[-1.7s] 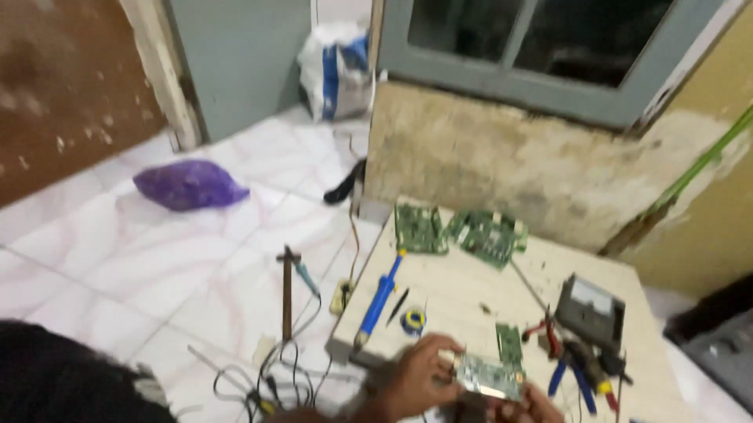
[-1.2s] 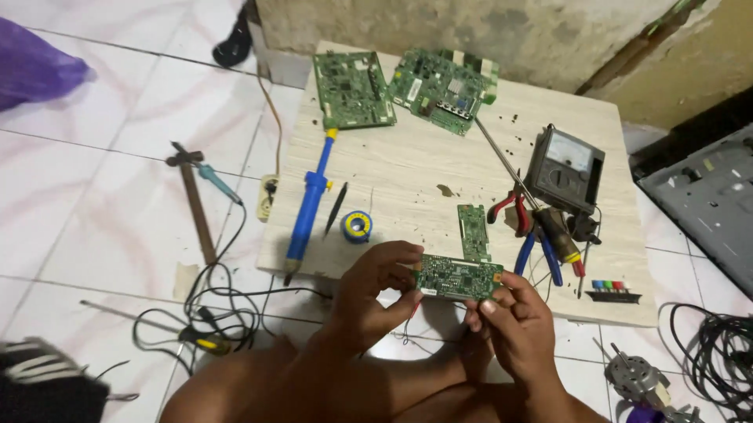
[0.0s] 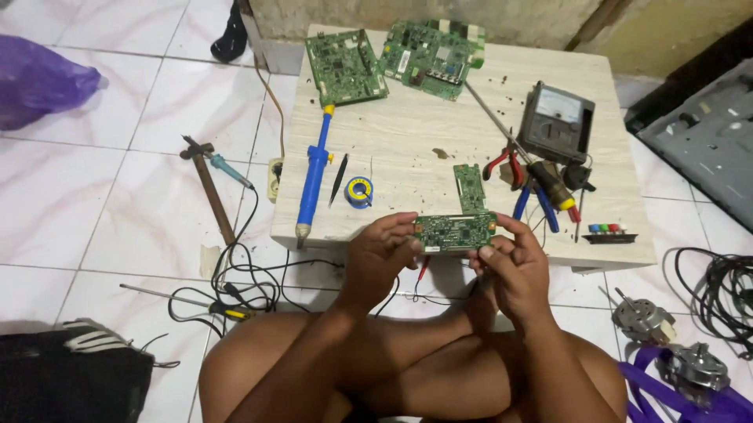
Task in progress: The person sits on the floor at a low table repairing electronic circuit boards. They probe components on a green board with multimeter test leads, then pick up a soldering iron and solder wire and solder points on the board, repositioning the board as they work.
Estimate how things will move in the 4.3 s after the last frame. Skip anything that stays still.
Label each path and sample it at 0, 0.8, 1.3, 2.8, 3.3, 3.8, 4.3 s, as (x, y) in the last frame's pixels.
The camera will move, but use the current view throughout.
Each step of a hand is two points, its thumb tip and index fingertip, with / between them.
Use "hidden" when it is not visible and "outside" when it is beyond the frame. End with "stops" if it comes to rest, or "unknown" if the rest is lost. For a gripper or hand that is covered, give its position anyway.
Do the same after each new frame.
left hand: (417, 242)/(414, 214) (411, 236)/(411, 209) (409, 229)/(410, 206) stops

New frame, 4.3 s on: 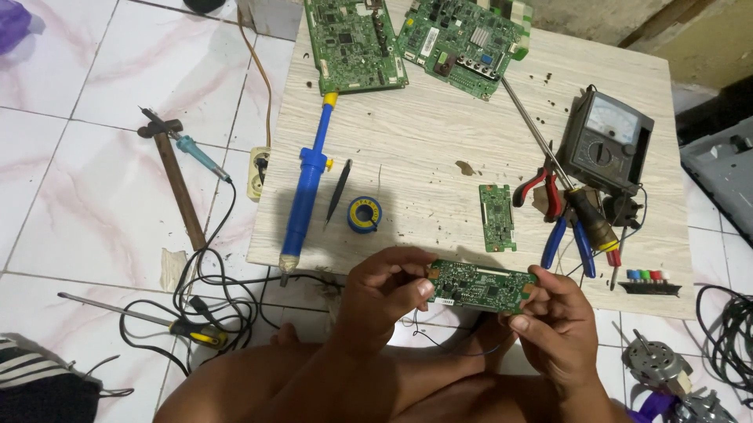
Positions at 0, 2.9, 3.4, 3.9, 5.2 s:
small green circuit board with orange corner pads: (482, 288) hidden hidden (449, 250) (449, 250)
light blue soldering iron: (186, 143) (186, 143) (176, 100) (355, 280) (421, 321)
left hand: (426, 290)/(431, 260) (215, 152)/(163, 137) (197, 122)/(174, 121) (348, 315)/(364, 299) (315, 325)/(309, 302)

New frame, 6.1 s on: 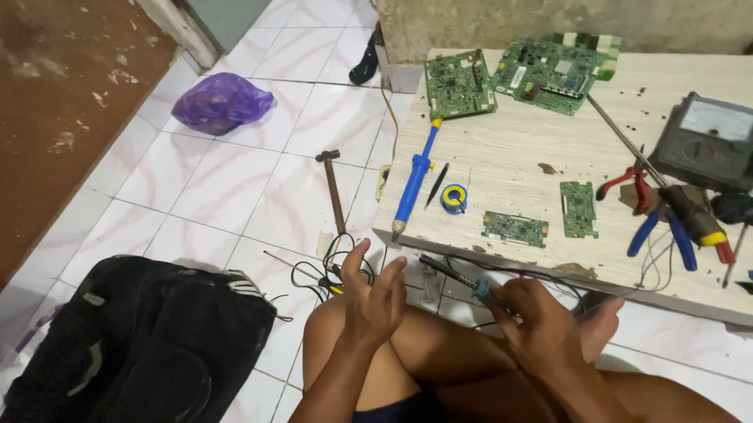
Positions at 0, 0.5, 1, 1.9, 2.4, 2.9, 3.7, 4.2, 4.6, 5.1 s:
light blue soldering iron: (482, 289) (478, 293) (477, 297) (480, 304) (613, 253) (594, 234) (572, 212) (553, 222) (558, 226) (570, 213)
blue and yellow solder wire spool: (454, 199) (454, 199) (454, 199) (454, 199) (454, 199) (454, 200) (455, 204) (467, 231) (475, 238) (453, 220)
left hand: (398, 275)/(401, 258) (400, 275)/(394, 276) (381, 265)/(370, 238) (405, 272)/(391, 276) (414, 261)/(408, 252) (453, 213)/(453, 196) (465, 192)/(453, 181) (487, 246)/(486, 217) (494, 250)/(491, 223) (467, 222)/(466, 211)
right hand: (496, 312)/(499, 293) (489, 314)/(496, 296) (490, 310)/(485, 309) (499, 302)/(479, 323) (657, 290)/(634, 266) (512, 241)/(516, 233) (525, 244)/(555, 227) (507, 266)/(551, 245) (523, 261)/(558, 247) (559, 237)/(575, 233)

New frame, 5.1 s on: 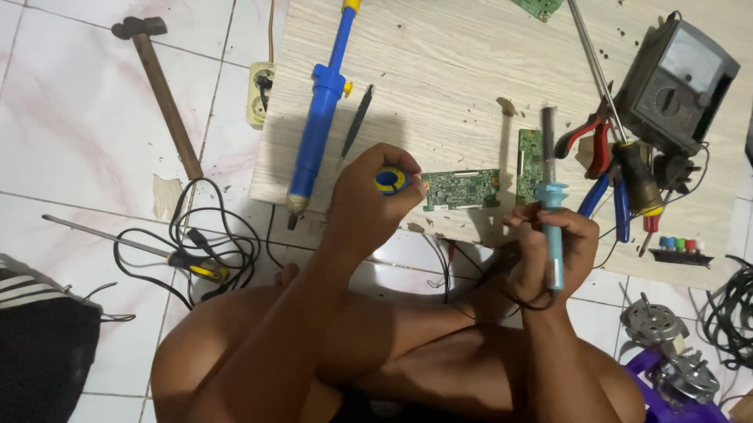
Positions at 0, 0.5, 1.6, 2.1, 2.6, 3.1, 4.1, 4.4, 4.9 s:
light blue soldering iron: (551, 195) (553, 198) (560, 252) (525, 265) (520, 261) (516, 257) stops
blue and yellow solder wire spool: (392, 181) (403, 173) (392, 162) (407, 172) stops
left hand: (415, 189)/(415, 172) (432, 188)/(428, 167) (409, 169)/(408, 144) (422, 180)/(424, 148) (424, 178)/(426, 144) (423, 177)/(424, 145) (420, 177)/(420, 145) stops
right hand: (534, 230)/(546, 217) (595, 230)/(573, 199) (576, 267)/(579, 270) (537, 280)/(550, 270) (534, 272)/(544, 268) (531, 269)/(539, 263) (527, 271)/(535, 265) stops

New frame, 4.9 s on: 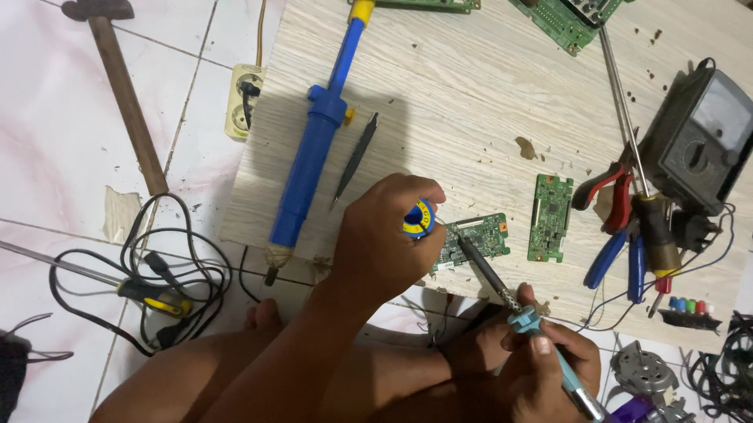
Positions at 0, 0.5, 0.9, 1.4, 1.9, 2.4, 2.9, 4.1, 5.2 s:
blue and yellow solder wire spool: (416, 219) (418, 218) (420, 219) (417, 216) (420, 217) (423, 219) (422, 217) (419, 202) (426, 203)
black tweezers: (356, 160) (356, 160) (356, 160) (356, 160) (356, 160) (356, 160) (356, 160) (356, 160) (393, 155)
left hand: (432, 229)/(436, 200) (432, 228)/(433, 203) (434, 230)/(437, 204) (431, 228)/(436, 199) (436, 230)/(439, 198) (438, 232)/(440, 203) (440, 230)/(442, 198) (451, 207)/(439, 174) (390, 182)/(387, 123)

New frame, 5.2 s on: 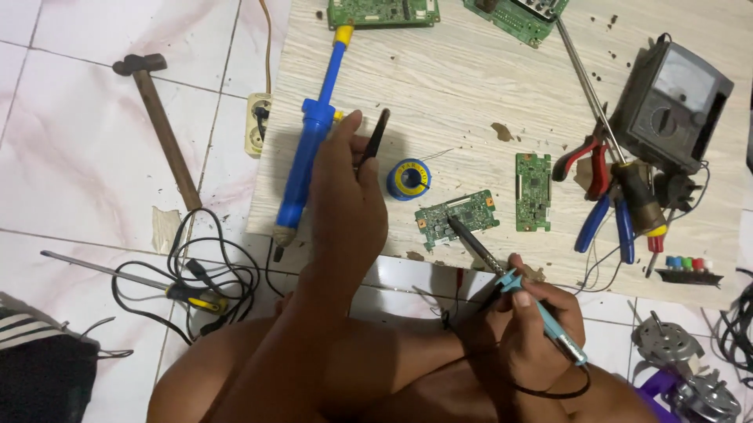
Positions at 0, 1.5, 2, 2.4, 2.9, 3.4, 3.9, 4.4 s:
light blue soldering iron: (511, 282) (510, 291) (510, 290) (509, 291) (509, 291) (509, 291) (513, 293) (523, 298)
black tweezers: (372, 146) (442, 212) (440, 211) (441, 212) (441, 213) (438, 211) (432, 207) (427, 204)
left hand: (370, 166)/(361, 117) (451, 226)/(449, 208) (449, 226)/(448, 209) (450, 226)/(447, 213) (447, 225)/(448, 212) (447, 223)/(446, 208) (446, 218)/(444, 203) (444, 215)/(440, 207)
right hand: (521, 297)/(529, 292) (523, 305)/(533, 304) (522, 305)/(533, 302) (522, 306)/(532, 302) (524, 307)/(532, 304) (522, 305)/(530, 305) (529, 307)/(535, 308) (540, 315)/(543, 309)

